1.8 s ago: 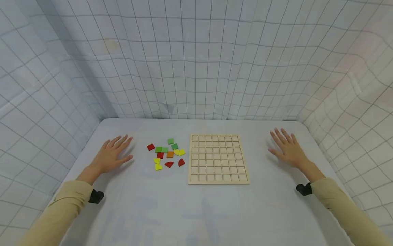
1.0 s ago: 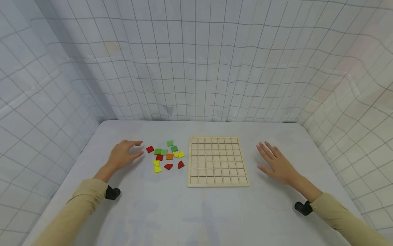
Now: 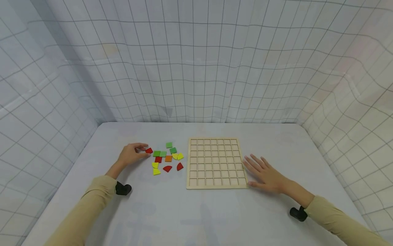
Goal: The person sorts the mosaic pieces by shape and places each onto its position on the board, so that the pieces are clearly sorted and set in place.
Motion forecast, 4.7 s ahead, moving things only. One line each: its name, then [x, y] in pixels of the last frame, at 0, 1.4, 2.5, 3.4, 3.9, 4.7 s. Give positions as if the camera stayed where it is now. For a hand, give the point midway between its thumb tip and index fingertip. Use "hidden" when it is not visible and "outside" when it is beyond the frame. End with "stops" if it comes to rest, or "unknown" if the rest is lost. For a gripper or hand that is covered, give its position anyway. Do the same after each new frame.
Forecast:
red square mosaic tile: [149, 150] [149, 150] [151, 145] [169, 142] [182, 141] [198, 140]
left hand: [142, 150] [142, 151] [144, 147] [162, 143] [174, 142] [191, 140]

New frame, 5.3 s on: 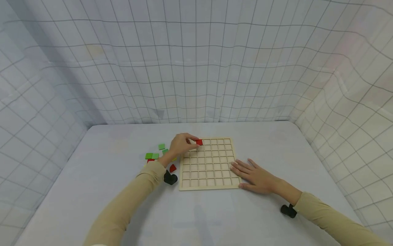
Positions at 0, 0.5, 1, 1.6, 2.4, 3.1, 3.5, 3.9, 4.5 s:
red square mosaic tile: [200, 142] [205, 143] [212, 142] [219, 141] [226, 141] stops
left hand: [192, 143] [198, 144] [205, 142] [212, 141] [219, 140] [221, 141] [221, 141] [221, 141] [218, 139]

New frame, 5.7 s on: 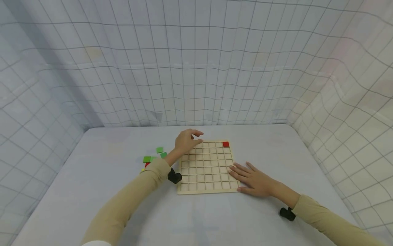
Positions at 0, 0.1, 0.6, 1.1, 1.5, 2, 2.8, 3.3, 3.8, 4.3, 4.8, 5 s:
left hand: [196, 137] [194, 137] [183, 138] [170, 137] [161, 139] [153, 141] [151, 146] [153, 149] stops

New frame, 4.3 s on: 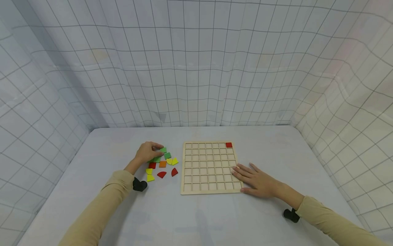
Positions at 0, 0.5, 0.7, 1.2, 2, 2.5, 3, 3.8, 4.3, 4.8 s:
light green square mosaic tile: [163, 150] [164, 148] [165, 147] [172, 145] [186, 143] [196, 142] [203, 142] [214, 144] [217, 145] [222, 145]
left hand: [157, 150] [157, 149] [158, 148] [166, 146] [181, 143] [190, 143] [197, 143] [208, 144] [211, 144] [215, 144]

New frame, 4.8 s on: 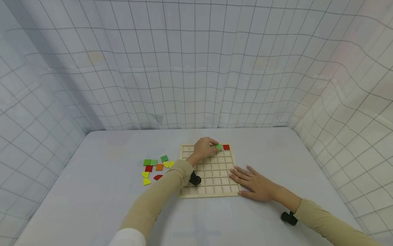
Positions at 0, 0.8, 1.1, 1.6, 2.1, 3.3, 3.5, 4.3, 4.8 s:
left hand: [213, 146] [213, 147] [214, 147] [214, 147] [213, 146] [201, 143] [198, 143] [185, 144] [172, 146]

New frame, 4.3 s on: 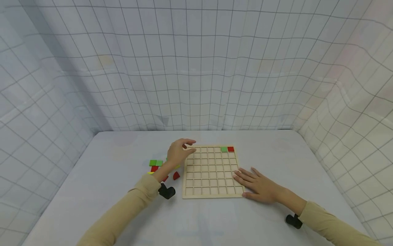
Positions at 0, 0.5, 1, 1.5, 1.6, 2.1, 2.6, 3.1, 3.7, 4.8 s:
left hand: [190, 146] [178, 148] [164, 153] [153, 154] [151, 154] [146, 158] stops

